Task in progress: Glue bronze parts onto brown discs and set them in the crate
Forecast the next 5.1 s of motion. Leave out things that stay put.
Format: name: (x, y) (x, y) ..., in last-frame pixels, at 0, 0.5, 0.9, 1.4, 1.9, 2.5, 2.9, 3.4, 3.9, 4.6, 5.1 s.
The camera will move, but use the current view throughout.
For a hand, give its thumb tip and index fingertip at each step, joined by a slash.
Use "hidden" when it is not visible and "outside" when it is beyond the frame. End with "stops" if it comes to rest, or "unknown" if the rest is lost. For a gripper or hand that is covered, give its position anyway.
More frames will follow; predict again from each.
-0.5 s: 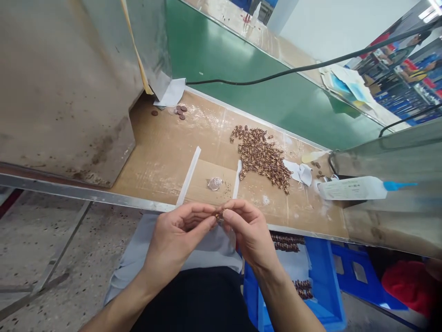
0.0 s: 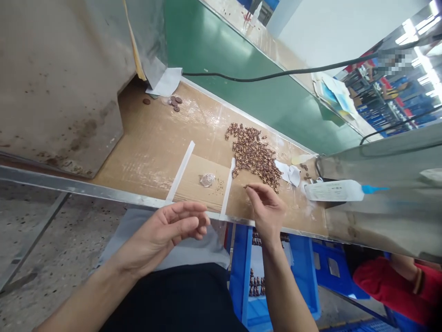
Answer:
small bronze part: (246, 187) (214, 180) (206, 181) (205, 182) (205, 182) (215, 177) (212, 193) (209, 198) (206, 199) (208, 199) (213, 199)
brown disc: (202, 221) (192, 208) (184, 197) (175, 184) (177, 186) (179, 188) (197, 201) (200, 202) (199, 202) (203, 202) (210, 200)
left hand: (202, 222)/(204, 214) (176, 182)/(179, 176) (174, 182)/(179, 177) (174, 183)/(179, 178) (176, 184)/(180, 178) (179, 187)/(182, 182) (196, 198)/(197, 196) (201, 199)/(200, 197) (200, 199)/(198, 197) (204, 197)/(202, 197) (212, 196)/(207, 196)
right hand: (246, 192)/(245, 191) (222, 181)/(218, 181) (215, 181)/(207, 182) (214, 182)/(206, 182) (214, 182)/(206, 183) (224, 181)/(218, 179) (218, 195)/(218, 193) (217, 197)/(215, 197) (215, 200)/(212, 198) (217, 201)/(214, 202) (221, 203)/(219, 201)

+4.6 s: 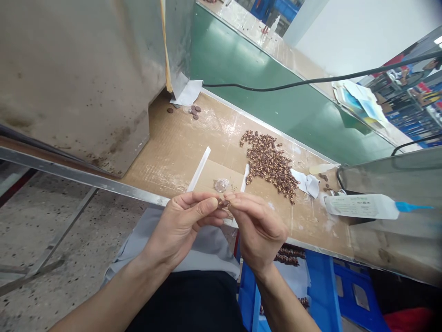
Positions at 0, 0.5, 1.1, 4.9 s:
small bronze part: (225, 203) (230, 203) (269, 191) hidden
brown disc: (220, 205) (226, 204) (267, 190) hidden
left hand: (222, 201)/(219, 201) (229, 200)/(223, 200) (225, 200)/(225, 197) outside
right hand: (233, 206)/(231, 206) (237, 208)/(236, 206) (274, 194)/(268, 191) unknown

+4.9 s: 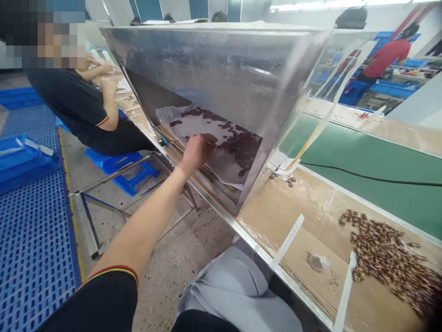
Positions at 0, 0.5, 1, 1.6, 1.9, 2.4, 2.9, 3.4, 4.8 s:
small bronze part: hidden outside outside (383, 302) (355, 271) (332, 260) (330, 260) (330, 260) (337, 286)

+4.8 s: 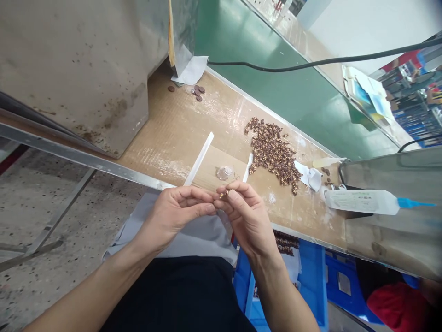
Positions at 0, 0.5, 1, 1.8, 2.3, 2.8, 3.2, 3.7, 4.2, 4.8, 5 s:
small bronze part: (224, 196) (226, 198) (233, 202) (232, 189) (222, 189) (219, 190) (217, 190) (217, 191) (220, 192) (237, 193) (259, 190)
brown disc: hidden hidden (211, 208) (209, 192) (209, 194) (209, 193) (209, 192) (211, 193) (215, 194) (232, 194) (256, 191)
left hand: (217, 209)/(212, 201) (218, 210)/(214, 203) (213, 215)/(215, 203) (208, 192)/(211, 187) (209, 191)/(207, 191) (210, 190)/(207, 188) (210, 190)/(208, 188) (212, 190)/(208, 188) (216, 190)/(211, 189) (232, 193)/(226, 190) (236, 191)/(233, 184)
right hand: (229, 192)/(230, 190) (230, 195)/(230, 193) (237, 198)/(237, 196) (238, 188)/(239, 184) (228, 192)/(228, 188) (225, 193)/(226, 188) (225, 193)/(223, 189) (225, 195)/(222, 192) (227, 199)/(226, 195) (241, 199)/(240, 196) (266, 194)/(266, 189)

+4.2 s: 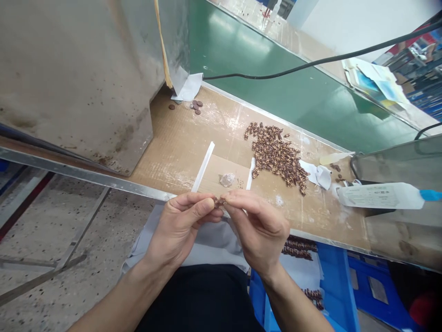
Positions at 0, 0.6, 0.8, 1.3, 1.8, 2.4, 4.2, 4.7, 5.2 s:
small bronze part: (222, 201) (239, 200) (262, 194) (278, 185) (281, 184) (301, 233) (350, 260) (319, 252) (320, 253)
brown disc: (217, 203) (234, 201) (259, 195) (277, 185) (279, 184) (293, 236) (348, 261) (317, 254) (318, 254)
left hand: (218, 199)/(214, 198) (234, 200)/(230, 197) (239, 197)/(236, 191) (234, 197)/(231, 193) (240, 200)/(236, 196) (290, 240)/(286, 253) unknown
right hand: (229, 206)/(226, 204) (244, 205)/(242, 203) (270, 198)/(268, 193) (284, 189)/(277, 184) (288, 188)/(280, 186) (303, 234)/(305, 231) (352, 262)/(346, 256) (313, 251)/(317, 251) (314, 251)/(319, 250)

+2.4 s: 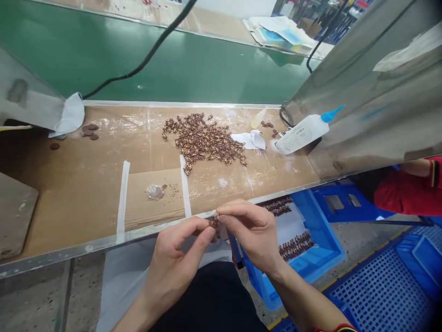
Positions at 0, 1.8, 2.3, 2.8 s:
small bronze part: (216, 219) (307, 201) (295, 203) (294, 204)
brown disc: (213, 224) (306, 202) (294, 205) (293, 205)
right hand: (220, 217)/(217, 215) (308, 202)/(304, 199) (290, 205)/(293, 202) (290, 204)/(293, 202)

